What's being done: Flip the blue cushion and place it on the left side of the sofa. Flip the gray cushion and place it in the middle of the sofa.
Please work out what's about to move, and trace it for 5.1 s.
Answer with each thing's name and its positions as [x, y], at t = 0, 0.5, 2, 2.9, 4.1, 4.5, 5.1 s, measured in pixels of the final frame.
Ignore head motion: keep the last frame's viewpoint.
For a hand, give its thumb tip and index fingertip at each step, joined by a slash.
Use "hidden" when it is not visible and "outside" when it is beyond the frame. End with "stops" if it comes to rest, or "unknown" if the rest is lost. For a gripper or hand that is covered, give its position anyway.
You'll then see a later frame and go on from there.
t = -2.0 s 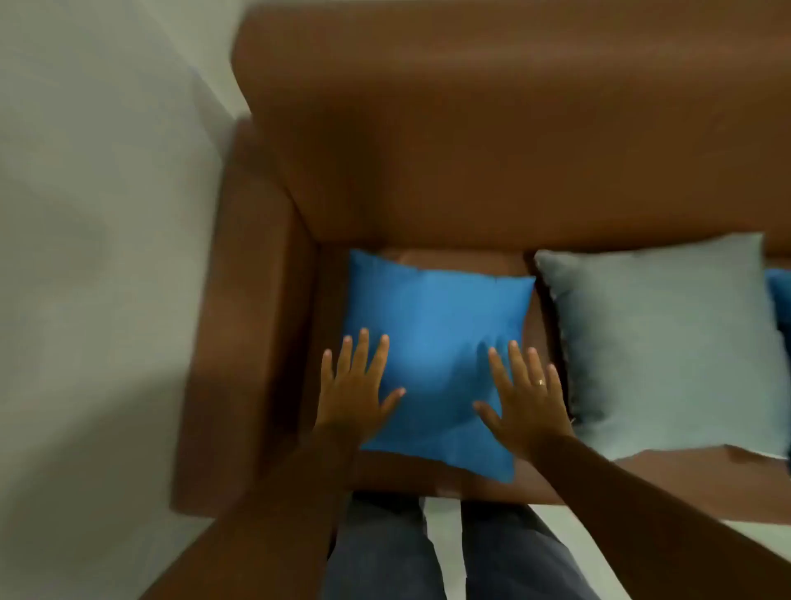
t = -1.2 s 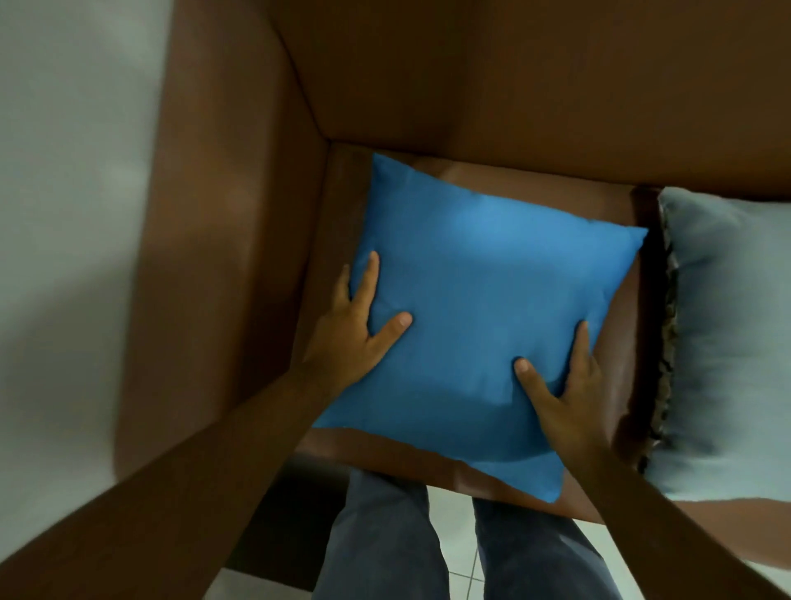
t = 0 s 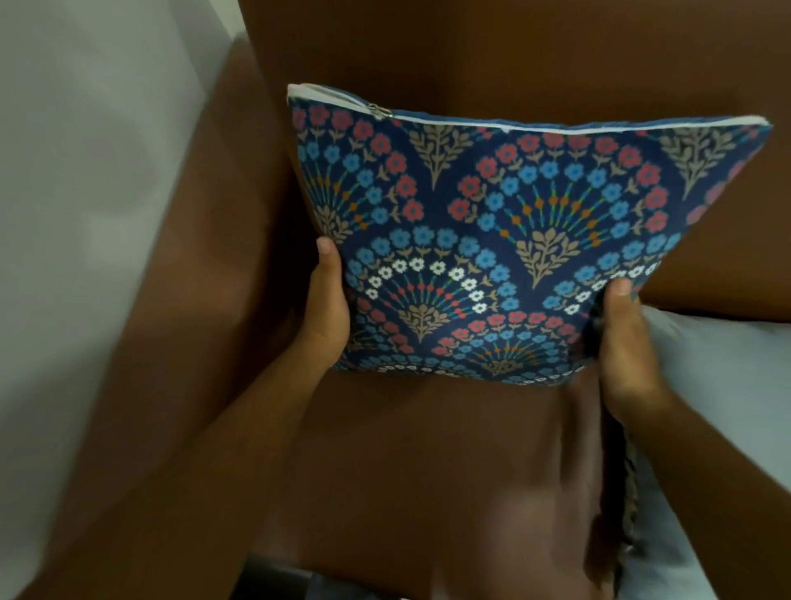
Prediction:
blue cushion with fan-patterned side: [488, 247] [530, 210] [379, 213] stops
gray cushion with cream floral side: [723, 396] [723, 396] [723, 396] outside hidden outside outside
left hand: [332, 232]/[369, 230] [304, 255]/[367, 236] [609, 467]/[584, 386] outside/[707, 370] unknown
right hand: [610, 274]/[590, 264] [679, 222]/[685, 160] outside outside unknown

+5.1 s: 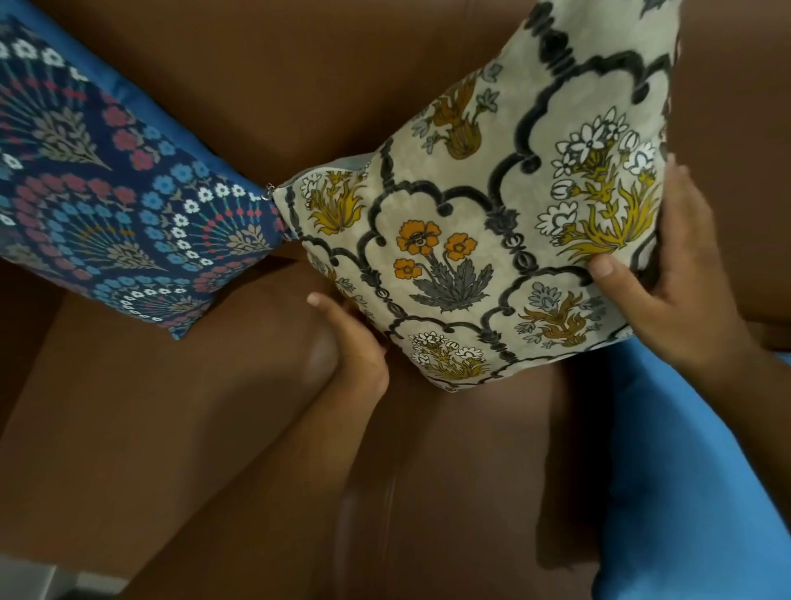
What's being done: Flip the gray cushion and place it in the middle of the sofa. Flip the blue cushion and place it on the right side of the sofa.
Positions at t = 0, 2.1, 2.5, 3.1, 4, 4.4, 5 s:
gray cushion with cream floral side: [501, 229] [568, 198] stops
blue cushion with fan-patterned side: [692, 489] hidden outside outside outside outside outside

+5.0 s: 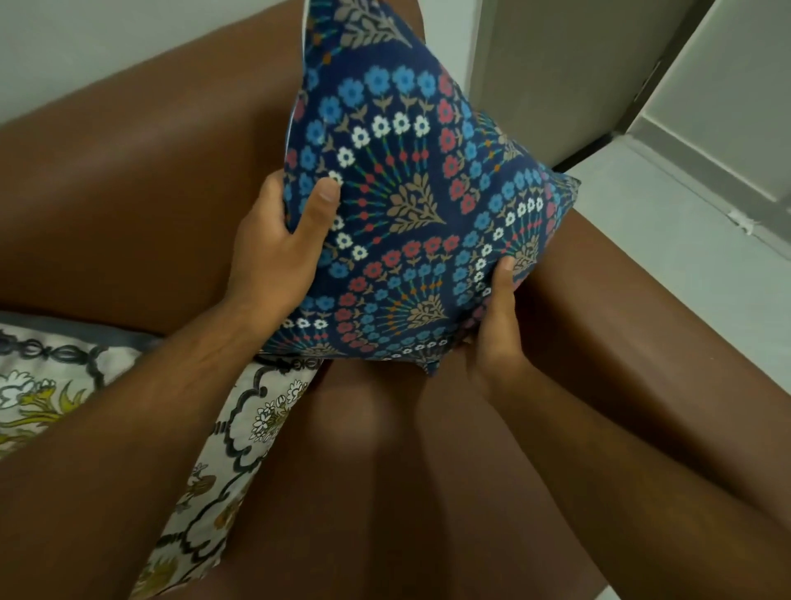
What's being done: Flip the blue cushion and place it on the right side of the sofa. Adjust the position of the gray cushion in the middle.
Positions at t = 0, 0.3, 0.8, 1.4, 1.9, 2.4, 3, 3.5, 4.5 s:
gray cushion with cream floral side: [62, 390] [62, 390] [62, 390] [62, 390] [62, 390] [62, 390] [111, 420] [53, 421] [82, 399]
blue cushion with fan-patterned side: [408, 216] [429, 209] [433, 197] [431, 202] [405, 207] [410, 218] [338, 310] stops
left hand: [332, 176]/[322, 166] [346, 160]/[331, 161] [422, 178]/[320, 106] [425, 170]/[322, 69] [409, 189]/[353, 111] [400, 229]/[348, 135] outside outside outside
right hand: [508, 262]/[483, 271] [504, 257]/[526, 253] [469, 250]/[483, 268] [451, 273]/[453, 275] [411, 248]/[491, 237] [426, 298]/[507, 264] [210, 435]/[210, 434] [165, 447]/[119, 439] [55, 470]/[184, 427]

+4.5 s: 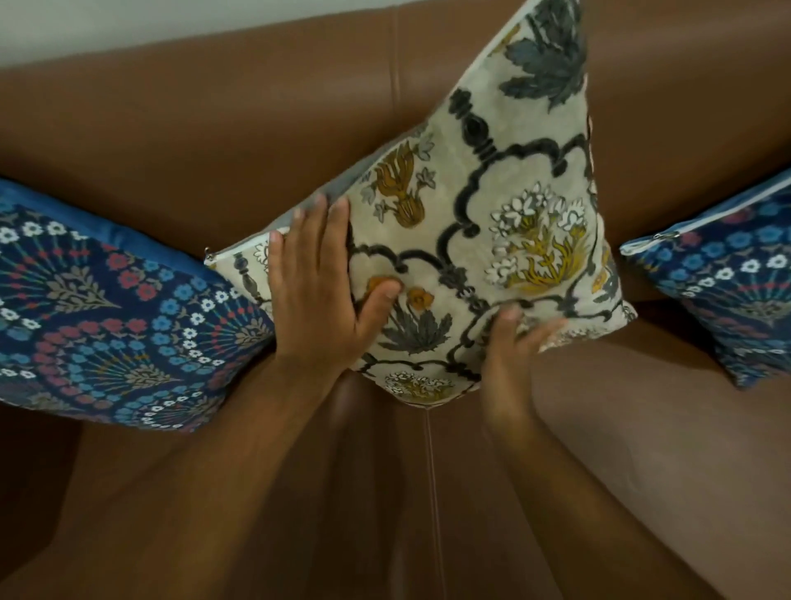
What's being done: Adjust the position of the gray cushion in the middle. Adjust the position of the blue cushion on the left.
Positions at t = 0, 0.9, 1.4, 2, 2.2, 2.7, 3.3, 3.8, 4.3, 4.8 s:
blue cushion with fan-patterned side: [105, 315] [105, 315] [105, 315] [105, 315] [105, 315] [105, 315] [2, 312] [5, 313] outside outside
gray cushion with cream floral side: [463, 247] [484, 266] [483, 268] [480, 267] [474, 269] outside stops
left hand: [395, 271]/[335, 206] [366, 273]/[305, 199] [360, 253]/[315, 248] [430, 265]/[376, 189] [420, 256]/[375, 188] [302, 289]/[253, 211] outside outside outside outside
right hand: [508, 298]/[564, 315] [560, 357]/[527, 354] [569, 357]/[571, 338] [484, 313]/[575, 285] [471, 309]/[554, 280] [435, 415]/[523, 341] [117, 398]/[201, 348] [152, 366]/[209, 343] [154, 351]/[228, 333] [66, 332]/[186, 288]

